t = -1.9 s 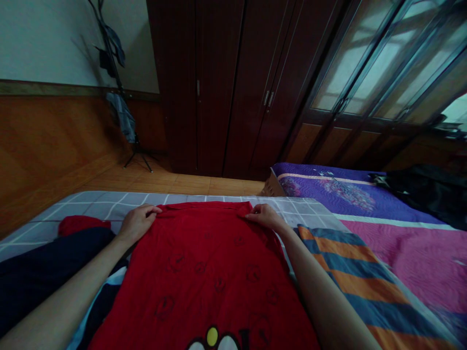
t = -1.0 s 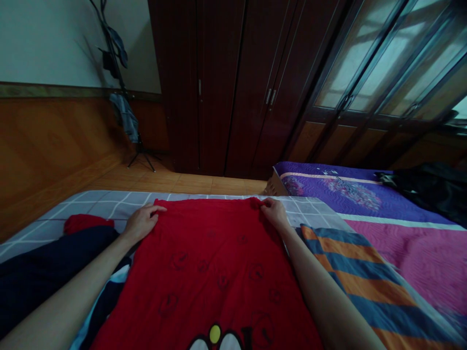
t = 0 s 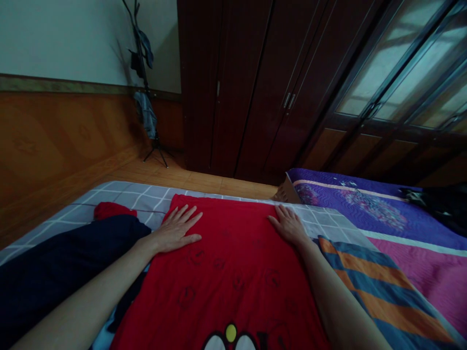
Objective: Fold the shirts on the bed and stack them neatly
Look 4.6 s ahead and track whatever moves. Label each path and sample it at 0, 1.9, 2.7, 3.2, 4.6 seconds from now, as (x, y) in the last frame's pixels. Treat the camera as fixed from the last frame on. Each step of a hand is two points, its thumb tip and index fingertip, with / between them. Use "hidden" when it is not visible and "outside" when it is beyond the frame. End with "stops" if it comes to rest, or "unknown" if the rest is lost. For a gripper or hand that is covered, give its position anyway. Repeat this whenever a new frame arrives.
red T-shirt with cartoon eyes: (228, 279) (233, 292) (226, 308) stops
navy garment with light blue and white patches: (73, 264) (73, 264) (15, 328) (34, 292) outside
left hand: (199, 237)/(201, 214) (200, 238)/(199, 211) (104, 274)/(121, 260) (94, 239)/(113, 222) (167, 332)/(178, 295)
right hand: (268, 217)/(274, 207) (288, 245)/(294, 230) (249, 269)/(251, 245) (250, 270)/(252, 246) unknown

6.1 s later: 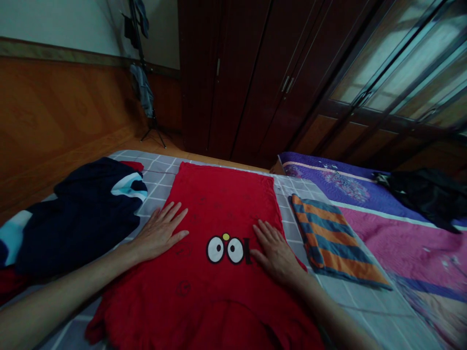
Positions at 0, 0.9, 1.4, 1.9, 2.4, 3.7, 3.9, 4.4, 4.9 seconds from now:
red T-shirt with cartoon eyes: (225, 238) (221, 239) (219, 238) (220, 239) (220, 239) (219, 239) (221, 239) (223, 240) (214, 236)
left hand: (185, 231)/(186, 210) (132, 268)/(135, 266) (115, 269)/(112, 274) (128, 263)/(127, 261) (128, 261)/(123, 267) (159, 276)/(172, 250) (155, 287)/(169, 248) (172, 296)/(191, 257) (267, 343)/(285, 306)
right hand: (249, 253)/(252, 229) (152, 320)/(164, 260) (174, 304)/(183, 254) outside/(114, 316) outside/(119, 287) outside/(132, 343) outside/(138, 344) (251, 296)/(246, 268) (312, 293)/(313, 305)

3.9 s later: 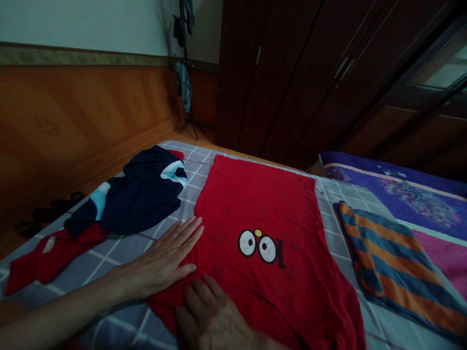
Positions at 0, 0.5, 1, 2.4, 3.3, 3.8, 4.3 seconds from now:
red T-shirt with cartoon eyes: (255, 236) (260, 238) (246, 232) (245, 228) stops
left hand: (192, 266)/(206, 234) (207, 279)/(226, 247) outside/(327, 328) outside/(321, 333) outside/(320, 333) (292, 349)/outside (299, 335)/(292, 336)
right hand: (170, 341)/(178, 311) (291, 305)/(285, 274) (366, 326)/(365, 339) (376, 297)/(370, 307) (359, 324)/(361, 308) (358, 303)/(361, 304) (386, 326)/(382, 336)

